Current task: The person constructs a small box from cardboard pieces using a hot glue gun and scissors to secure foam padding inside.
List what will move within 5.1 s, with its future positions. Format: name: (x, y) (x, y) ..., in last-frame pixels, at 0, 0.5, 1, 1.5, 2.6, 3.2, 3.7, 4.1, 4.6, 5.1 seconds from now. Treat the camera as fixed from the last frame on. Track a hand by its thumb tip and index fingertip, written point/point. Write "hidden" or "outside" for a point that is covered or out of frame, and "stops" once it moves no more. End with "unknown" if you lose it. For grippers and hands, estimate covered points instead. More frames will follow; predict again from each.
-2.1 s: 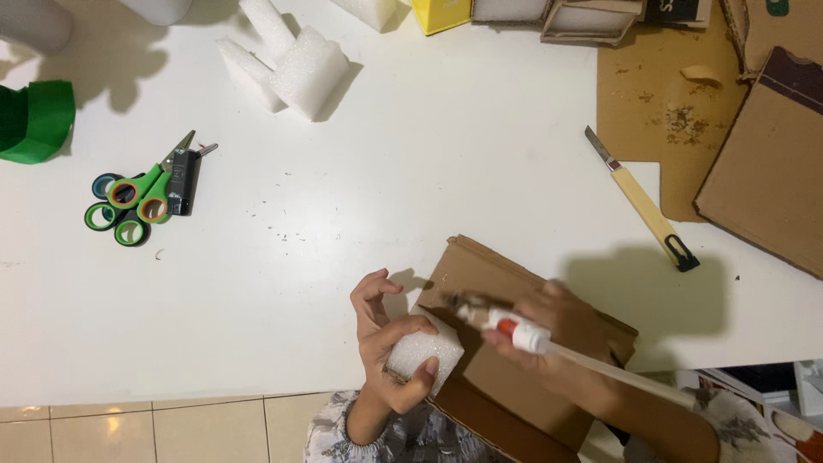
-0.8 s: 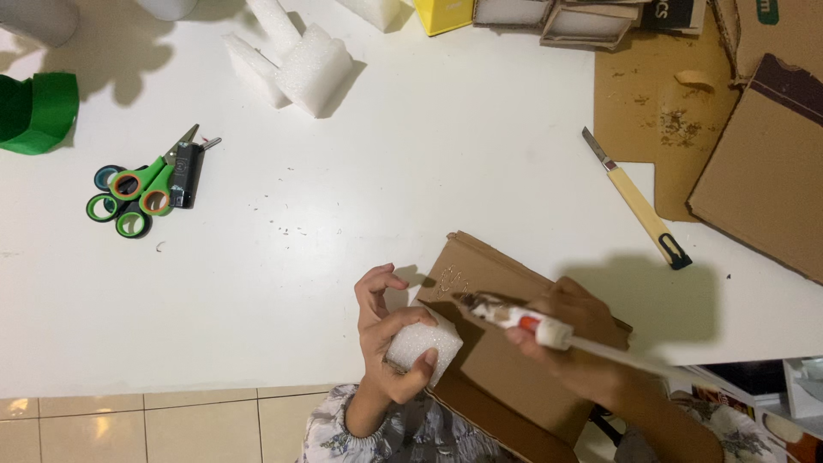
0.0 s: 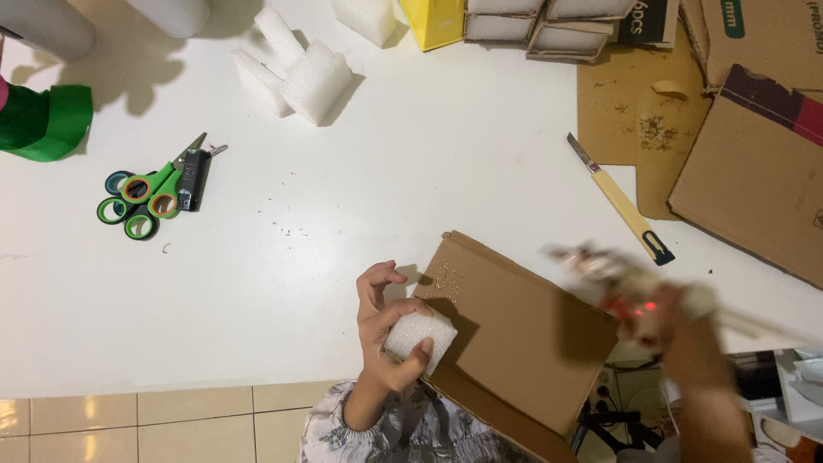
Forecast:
folded printed cardboard sleeve: (517, 341) (516, 351) (515, 352) (516, 349) (497, 343) (486, 390) (490, 411) (487, 418) (474, 420) (465, 426)
white foam block: (420, 338) (419, 345) (420, 346) (414, 346) (428, 342) (431, 321) (441, 338) (447, 359) (471, 386) (461, 401)
white hot glue gun: (630, 286) (787, 192) (781, 202) stops
left hand: (427, 340)/(432, 313) (428, 343)/(430, 317) (430, 342)/(431, 318) (410, 362)/(420, 305) (427, 377)/(431, 330) (431, 362)/(451, 322) (452, 378)/(454, 319) (473, 402)/(465, 340) outside/(434, 337) (466, 458)/(447, 376)
right hand: (656, 285)/(636, 325) (813, 198)/(808, 199) (706, 251)/(672, 242) (425, 375)/(428, 330) (433, 396)/(446, 345) (453, 374)/(453, 317) (463, 377)/(480, 334) (467, 418)/(481, 317) (492, 433)/(506, 350) (472, 434)/(489, 367)

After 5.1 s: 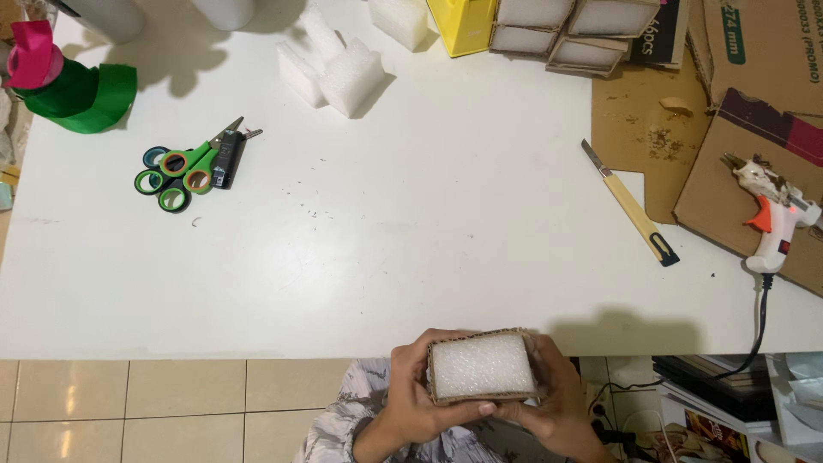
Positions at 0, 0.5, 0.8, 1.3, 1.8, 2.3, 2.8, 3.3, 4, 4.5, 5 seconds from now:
folded printed cardboard sleeve: (485, 390) (477, 384) (483, 396) (490, 394) (496, 400) (501, 399) (509, 398) (514, 402) (505, 319) (510, 314) (523, 292)
white foam block: (481, 367) (468, 343) (461, 349) (457, 341) (458, 344) (455, 341) (453, 344) (460, 339) hidden hidden hidden
yellow utility knife: (629, 203) (629, 203) (629, 203) (629, 203) (629, 203) (629, 203) (629, 203) (629, 203) (629, 203) (619, 195) (554, 243)
left hand: (491, 407)/(472, 336) (483, 382)/(453, 310) (488, 396)/(482, 322) (484, 370)/(476, 327) (486, 375)/(481, 330) (480, 365)/(472, 328) (474, 366)/(469, 336) (478, 367)/(479, 326) (476, 330)/(459, 267) (490, 299)/(468, 249) (497, 277)/(477, 239)
right hand: (488, 402)/(504, 344) (484, 387)/(505, 320) (464, 396)/(482, 328) (467, 386)/(483, 323) (468, 388)/(479, 327) (482, 377)/(481, 330) (521, 359)/(506, 321) (479, 402)/(472, 335) (459, 268)/(459, 258) (615, 211)/(627, 199) (576, 269)/(560, 245)

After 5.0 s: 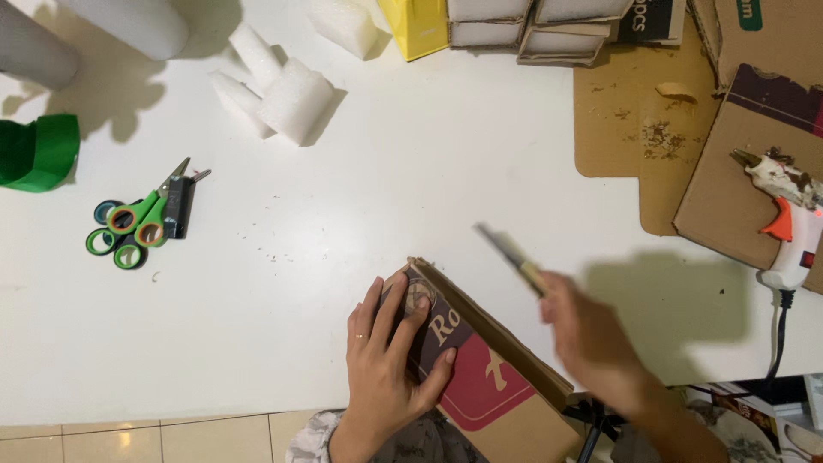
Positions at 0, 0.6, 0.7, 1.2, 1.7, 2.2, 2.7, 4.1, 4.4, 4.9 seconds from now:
folded printed cardboard sleeve: (481, 367) (479, 358) (480, 358) (480, 357) (481, 363) (486, 379) (484, 390) (489, 424) stops
yellow utility knife: (532, 277) (477, 296) (477, 296) (472, 297) (516, 347) (590, 424) (631, 292) (615, 232) stops
left hand: (452, 347)/(428, 304) (455, 343)/(429, 298) (457, 342)/(431, 301) (456, 341)/(432, 298) (452, 341)/(431, 299) (452, 348)/(431, 307) (448, 357)/(427, 315) (431, 418)/(417, 360) (433, 412)/(422, 340) (424, 415)/(414, 363)
right hand: (557, 307)/(540, 277) (512, 338)/(467, 284) (514, 335)/(469, 282) (499, 350)/(458, 289) (567, 387)/(505, 334) outside/(577, 408) (649, 319)/(639, 280) (448, 445)/(449, 338) (454, 433)/(446, 343) (442, 429)/(436, 359)

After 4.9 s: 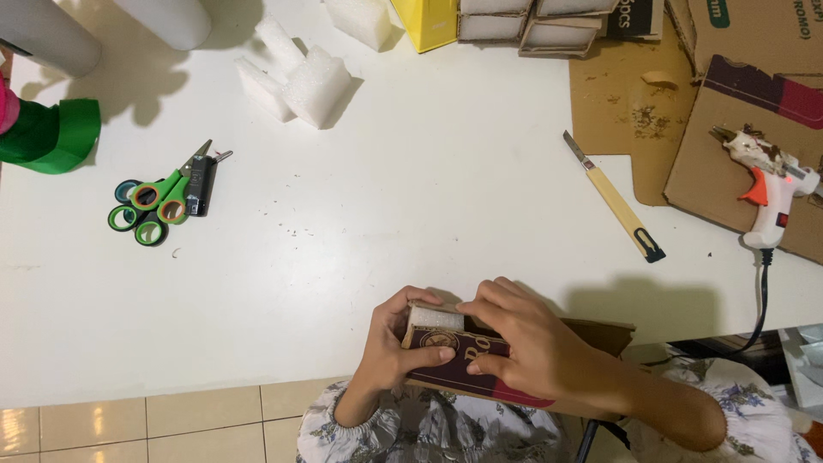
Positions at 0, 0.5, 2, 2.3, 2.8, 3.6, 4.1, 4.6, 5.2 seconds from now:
folded printed cardboard sleeve: (512, 360) (511, 347) (519, 331) (522, 331) (522, 349) (521, 341) (524, 346) (521, 347) (519, 338)
white foam block: (436, 319) (429, 318) (434, 300) (435, 299) (438, 321) stops
left hand: (453, 352)/(441, 308) (445, 349)/(433, 306) (450, 330)/(436, 289) (451, 331)/(437, 290) (453, 350)/(440, 305) (452, 346)/(434, 305) (451, 352)/(436, 309) (454, 350)/(439, 309) (450, 347)/(433, 307)
right hand: (466, 374)/(457, 311) (519, 327)/(505, 288) (587, 293)/(587, 283) (592, 296)/(603, 300) (583, 311)/(564, 310) (590, 297)/(585, 308) (514, 312)/(508, 311) (477, 313)/(479, 311) (560, 303)/(541, 288)

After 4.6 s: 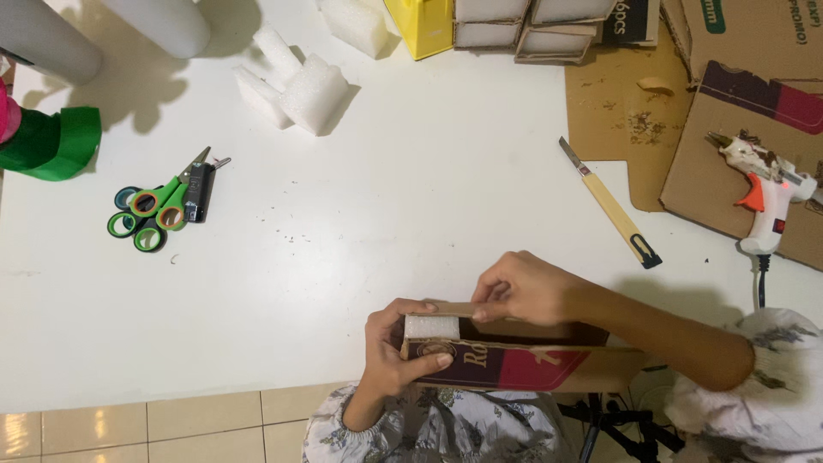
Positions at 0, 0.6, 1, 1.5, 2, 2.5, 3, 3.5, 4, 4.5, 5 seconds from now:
folded printed cardboard sleeve: (517, 351) (515, 342) (508, 338) (511, 332) (514, 333) (485, 284) (473, 260) (489, 263) (494, 266) stops
white foam block: (432, 327) (430, 323) (420, 319) (422, 313) (427, 318) (412, 354) (419, 327) (431, 328) (433, 332) (434, 332) (430, 341)
white hot glue gun: (772, 185) (772, 185) (772, 185) (772, 185) (772, 185) (772, 185) (773, 185) (810, 229) (514, 404) (484, 379) (500, 365)
left hand: (449, 355)/(435, 313) (446, 351)/(429, 311) (438, 346)/(420, 309) (424, 327)/(419, 302) (424, 331)/(424, 303) (424, 372)/(397, 333) (443, 350)/(403, 316) (458, 349)/(404, 302) (462, 348)/(410, 302) (460, 356)/(409, 307) (464, 352)/(409, 310)
right hand: (474, 317)/(476, 315) (557, 307)/(539, 291) (568, 324)/(552, 287) (569, 312)/(586, 260) (581, 303)/(607, 246) (690, 253)/(705, 232) (757, 204)/(785, 222) (809, 226)/(798, 223) (519, 442)/(524, 396) (480, 391)/(515, 379) (496, 360)/(537, 371)

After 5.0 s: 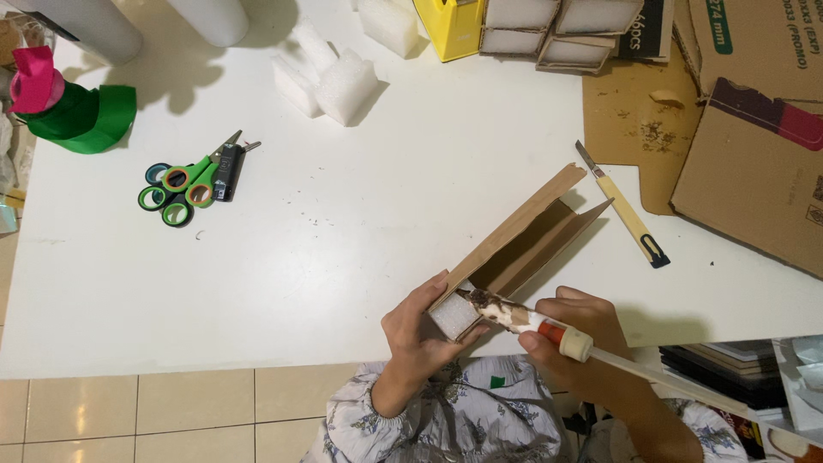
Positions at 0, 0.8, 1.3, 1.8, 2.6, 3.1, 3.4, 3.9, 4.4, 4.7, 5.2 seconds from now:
folded printed cardboard sleeve: (519, 248) (523, 249) (523, 249) (525, 249) (522, 251) (525, 258) (522, 272) (528, 302) (526, 312) stops
white foam block: (457, 314) (463, 313) (463, 312) (464, 313) (462, 313) (461, 316) (454, 323) (447, 330) stops
white hot glue gun: (534, 324) (544, 318) (559, 315) (703, 283) (759, 175) (764, 179) stops
left hand: (487, 327)/(438, 283) (487, 327)/(450, 284) (485, 321)/(455, 290) (486, 321)/(455, 291) (483, 321)/(454, 293) (481, 328)/(456, 295) (477, 343)/(456, 298) (466, 348)/(457, 308) (457, 351)/(453, 312) (453, 341)/(454, 310) (459, 346)/(454, 311)
right hand: (521, 331)/(558, 345) (531, 323)/(562, 339) (563, 331)/(560, 296) (747, 293)/(701, 256) (770, 182)/(782, 199) (575, 274)/(582, 236) (460, 348)/(450, 288) (485, 334)/(460, 306) (479, 336)/(460, 313) stops

